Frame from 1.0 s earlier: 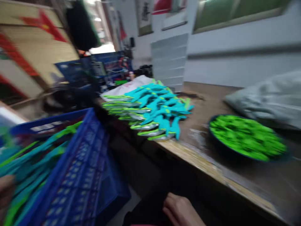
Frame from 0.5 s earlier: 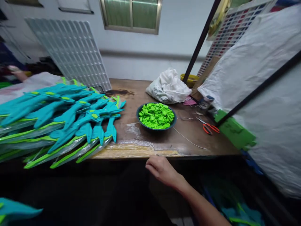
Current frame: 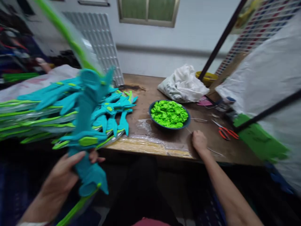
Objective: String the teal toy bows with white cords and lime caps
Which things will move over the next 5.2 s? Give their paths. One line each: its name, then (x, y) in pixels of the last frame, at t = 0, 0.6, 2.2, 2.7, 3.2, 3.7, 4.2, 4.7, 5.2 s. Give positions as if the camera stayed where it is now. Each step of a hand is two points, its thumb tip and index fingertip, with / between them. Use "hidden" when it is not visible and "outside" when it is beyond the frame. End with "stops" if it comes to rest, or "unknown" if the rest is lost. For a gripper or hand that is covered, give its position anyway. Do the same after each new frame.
teal toy bow with lime limbs: (86, 142) (139, 151) hidden (50, 217) (88, 204) (95, 206) outside outside outside
white cord: (206, 147) (149, 164) hidden (148, 173) (132, 182) (146, 192) (152, 205) (155, 212) (148, 201)
left hand: (92, 154)/(95, 149) (134, 162)/(143, 160) unknown
right hand: (194, 134)/(192, 135) (155, 165)/(154, 169) (144, 145)/(136, 144) (149, 172)/(145, 174) (130, 181)/(125, 180) (168, 167)/(169, 171) unknown

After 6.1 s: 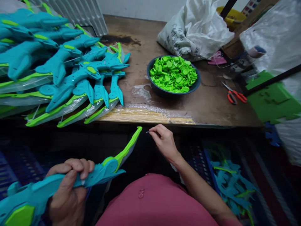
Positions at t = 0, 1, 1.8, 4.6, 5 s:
teal toy bow with lime limbs: (24, 207) (25, 204) (116, 161) hidden (122, 192)
white cord: (149, 132) (142, 128) (179, 145) hidden (128, 166)
left hand: (79, 169)/(70, 171) (80, 168)/(72, 168) (121, 180)/(115, 144) unknown
right hand: (151, 131)/(148, 134) (143, 127)/(141, 130) (180, 139)/(181, 141) (64, 199)/(70, 196) (72, 184)/(76, 186)

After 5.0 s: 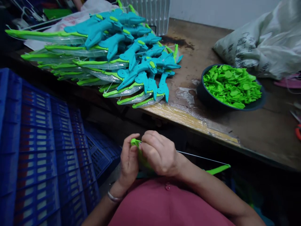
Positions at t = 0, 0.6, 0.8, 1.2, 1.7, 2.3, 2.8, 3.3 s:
teal toy bow with lime limbs: (165, 176) (169, 172) (171, 173) (176, 171) stops
white cord: (195, 156) (197, 155) (200, 157) (202, 161) (203, 161) (205, 161) (204, 159) (205, 163)
left hand: (133, 145)/(137, 136) (137, 140)/(137, 145) (137, 142)/(140, 147) (137, 147)/(141, 150) (139, 143)/(140, 149) (141, 143)/(141, 151) (142, 141)/(141, 148) (143, 146)/(142, 149)
right hand: (143, 150)/(141, 153) (144, 151)/(144, 153) (140, 147)/(144, 146) (137, 150)/(144, 150) (145, 147)/(142, 152) (146, 145)/(145, 148) (145, 147)/(145, 152) (145, 147)/(148, 150)

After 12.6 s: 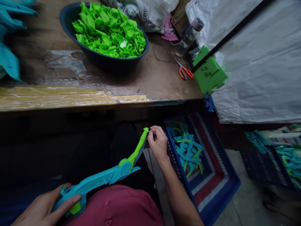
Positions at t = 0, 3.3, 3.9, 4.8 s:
teal toy bow with lime limbs: (75, 201) hidden outside outside

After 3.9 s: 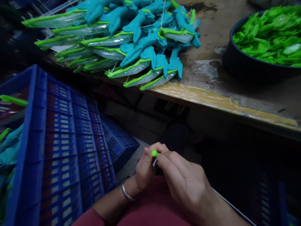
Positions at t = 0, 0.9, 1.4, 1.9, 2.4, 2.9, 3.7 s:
teal toy bow with lime limbs: (155, 154) (201, 201) (198, 199) (215, 207) (209, 207) (193, 194) (201, 200)
white cord: (221, 198) (269, 225) (260, 211) (273, 218) outside (175, 159) (252, 199)
left hand: (145, 148)/(167, 162) (160, 153)/(170, 156) (163, 149)/(167, 154) (170, 145)/(170, 151) (172, 145)/(169, 150) (167, 147)/(167, 157) (166, 141)/(167, 151)
right hand: (165, 168)/(155, 158) (184, 142)/(179, 144) (170, 154)/(170, 158) (170, 146)/(172, 152) (178, 152)/(176, 160) (173, 149)/(177, 157) (174, 149)/(172, 156)

